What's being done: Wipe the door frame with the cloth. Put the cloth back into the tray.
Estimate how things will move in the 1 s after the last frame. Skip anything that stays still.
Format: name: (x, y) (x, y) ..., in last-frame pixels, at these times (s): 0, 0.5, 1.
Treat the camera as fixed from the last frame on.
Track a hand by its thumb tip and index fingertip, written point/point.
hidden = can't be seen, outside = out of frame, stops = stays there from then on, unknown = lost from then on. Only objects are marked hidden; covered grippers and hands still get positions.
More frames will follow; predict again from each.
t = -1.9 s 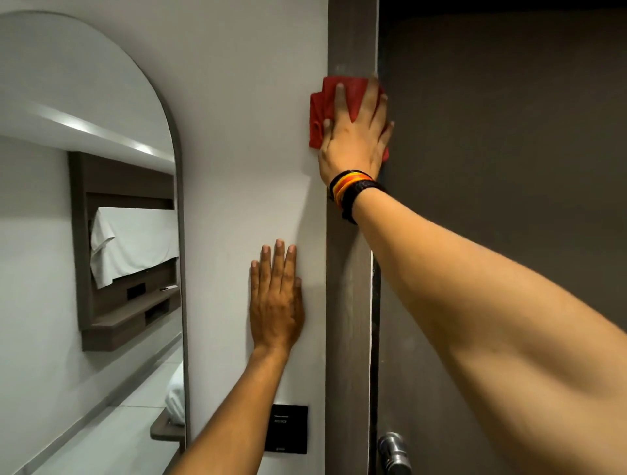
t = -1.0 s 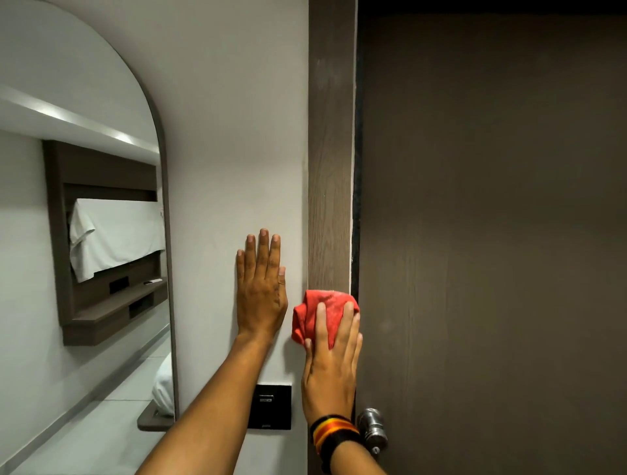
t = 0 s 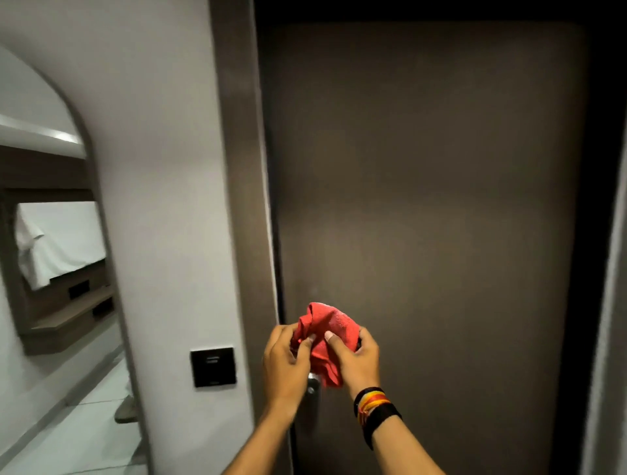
red cloth: (325, 341) outside outside
left hand: (310, 339)/(311, 331) outside outside
right hand: (328, 339)/(337, 338) outside outside

